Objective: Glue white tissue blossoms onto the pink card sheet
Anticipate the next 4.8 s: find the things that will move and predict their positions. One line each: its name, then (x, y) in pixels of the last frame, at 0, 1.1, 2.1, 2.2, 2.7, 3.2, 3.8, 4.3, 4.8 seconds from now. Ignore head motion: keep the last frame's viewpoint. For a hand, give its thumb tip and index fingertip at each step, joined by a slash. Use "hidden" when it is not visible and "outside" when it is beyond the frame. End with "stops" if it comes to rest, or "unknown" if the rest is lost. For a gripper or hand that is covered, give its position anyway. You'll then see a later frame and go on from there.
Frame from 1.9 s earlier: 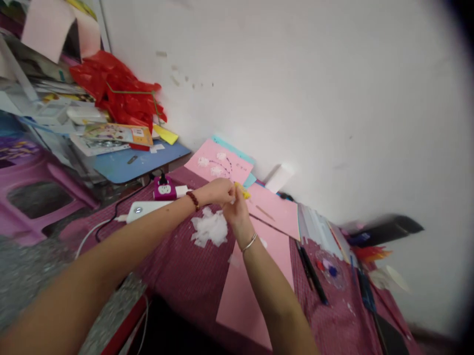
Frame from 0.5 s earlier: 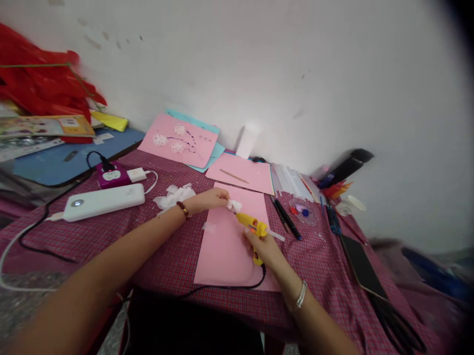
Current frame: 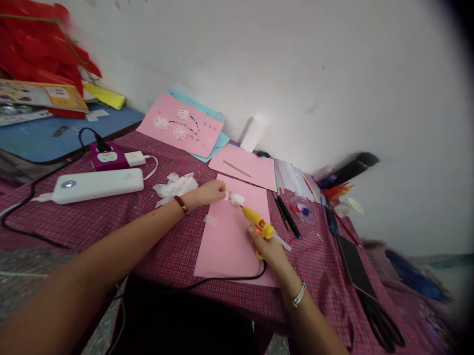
yellow hot glue gun: (258, 225) (255, 216) (238, 222) (237, 222) (238, 224) (239, 223) (242, 223) (244, 225) (240, 223)
right hand: (248, 228)/(251, 231) (246, 219)/(247, 224) (239, 228)/(242, 227) (237, 228)/(242, 226) (241, 230)/(245, 229) (245, 229)/(247, 229) stops

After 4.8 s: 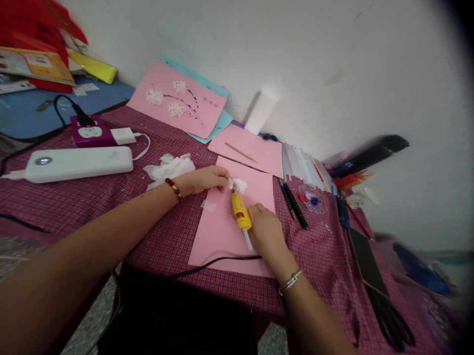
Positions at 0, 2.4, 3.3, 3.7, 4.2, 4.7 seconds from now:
yellow hot glue gun: (241, 211) hidden (164, 126) stops
thin wooden stick: (241, 152) (241, 152) (241, 152) (239, 150) (289, 172) (267, 194)
small white tissue piece: (231, 182) (143, 112) (229, 175) (228, 176) (223, 172) (225, 176)
left hand: (230, 185)/(228, 186) (147, 119)/(144, 117) (228, 175)/(226, 176) (226, 175)/(225, 179) (223, 175)/(220, 173) (223, 178)/(224, 178)

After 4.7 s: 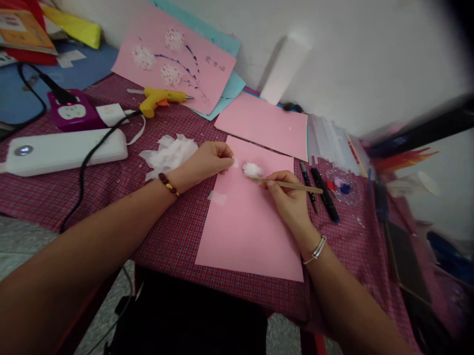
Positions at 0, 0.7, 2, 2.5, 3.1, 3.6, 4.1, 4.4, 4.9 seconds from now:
thin wooden stick: (289, 184) (294, 184) (295, 187) (294, 187) (302, 188) (291, 189) (293, 192) (288, 191) (282, 188)
small white tissue piece: (235, 162) (245, 177) hidden hidden hidden hidden hidden hidden hidden
small white tissue piece: (217, 197) (217, 197) (218, 192) (237, 182) (251, 175) (249, 177) hidden hidden hidden
left hand: (233, 164)/(233, 164) (242, 175)/(244, 177) (214, 196)/(220, 192) (234, 187)/(232, 188) (244, 181)/(254, 173) (242, 177)/(247, 177) (243, 178)/(246, 178) (242, 176)/(247, 172) (240, 176)/(247, 173)
right hand: (269, 180)/(269, 180) (275, 179)/(277, 180) (273, 181)/(274, 182) (274, 182)/(276, 184) (282, 182)/(283, 184) (275, 185)/(276, 185) (274, 187)/(275, 188) (270, 186)/(271, 186) (266, 186)/(265, 184)

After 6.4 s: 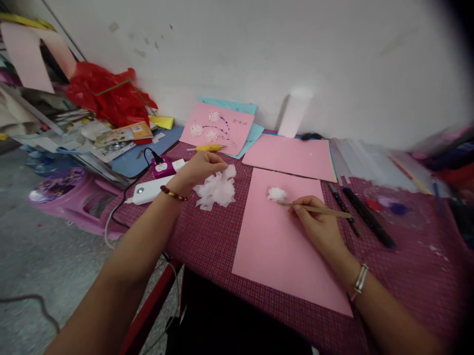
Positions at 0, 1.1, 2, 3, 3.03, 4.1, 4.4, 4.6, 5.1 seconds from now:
thin wooden stick: (318, 210) (313, 209) (315, 203) (317, 203) (316, 203) (316, 202) (322, 204) (323, 206) (307, 208)
right hand: (294, 204)/(295, 206) (293, 206)/(294, 206) (296, 201)/(296, 201) (298, 200)/(298, 200) (298, 200)/(298, 200) (298, 199)/(298, 200) (304, 200)/(305, 201) (303, 202)/(306, 204) (295, 206)/(292, 206)

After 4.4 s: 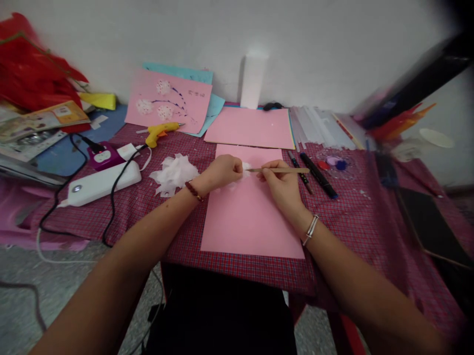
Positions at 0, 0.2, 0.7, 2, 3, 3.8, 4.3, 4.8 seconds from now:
thin wooden stick: (279, 171) (279, 173) (267, 177) (261, 180) (261, 180) (274, 172) (267, 176) (260, 181)
left hand: (239, 175)/(239, 178) (240, 173)/(239, 176) (235, 170)/(236, 173) (220, 172)/(223, 170) (233, 171)/(236, 171) (213, 174)/(218, 174) (207, 184)/(211, 183) (219, 182)/(222, 184)
right hand: (264, 170)/(265, 170) (263, 172)/(265, 173) (256, 177)/(254, 177) (253, 179)/(246, 178) (252, 179)/(245, 178) (264, 170)/(258, 172) (258, 174)/(253, 178) (249, 181)/(243, 179)

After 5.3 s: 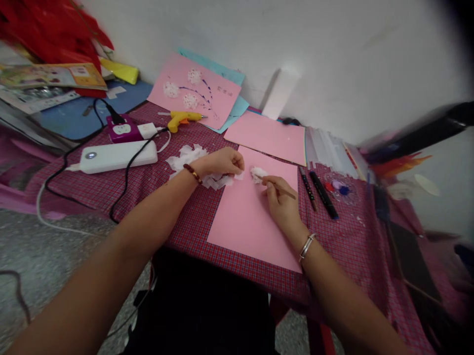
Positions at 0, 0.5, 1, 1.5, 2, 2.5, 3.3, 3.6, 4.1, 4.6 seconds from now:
thin wooden stick: (276, 187) (286, 191) (266, 192) (255, 196) (287, 191) (286, 188) (289, 187) (289, 182) (298, 186) (282, 190)
left hand: (239, 174)/(242, 174) (250, 174)/(254, 175) (249, 174)/(256, 176) (242, 166)/(248, 169) (240, 172)/(251, 171) (247, 172)/(249, 174) (240, 172)/(242, 173) (243, 178)/(246, 179) (251, 179)/(254, 178) (252, 173)/(253, 175)
right hand: (269, 184)/(262, 179) (274, 186)/(266, 182) (260, 190)/(251, 184) (256, 197)/(249, 193) (275, 188)/(267, 186) (277, 185)/(269, 184) (278, 183)/(272, 184) (281, 178)/(275, 178) (289, 183)/(283, 184) (273, 187)/(266, 185)

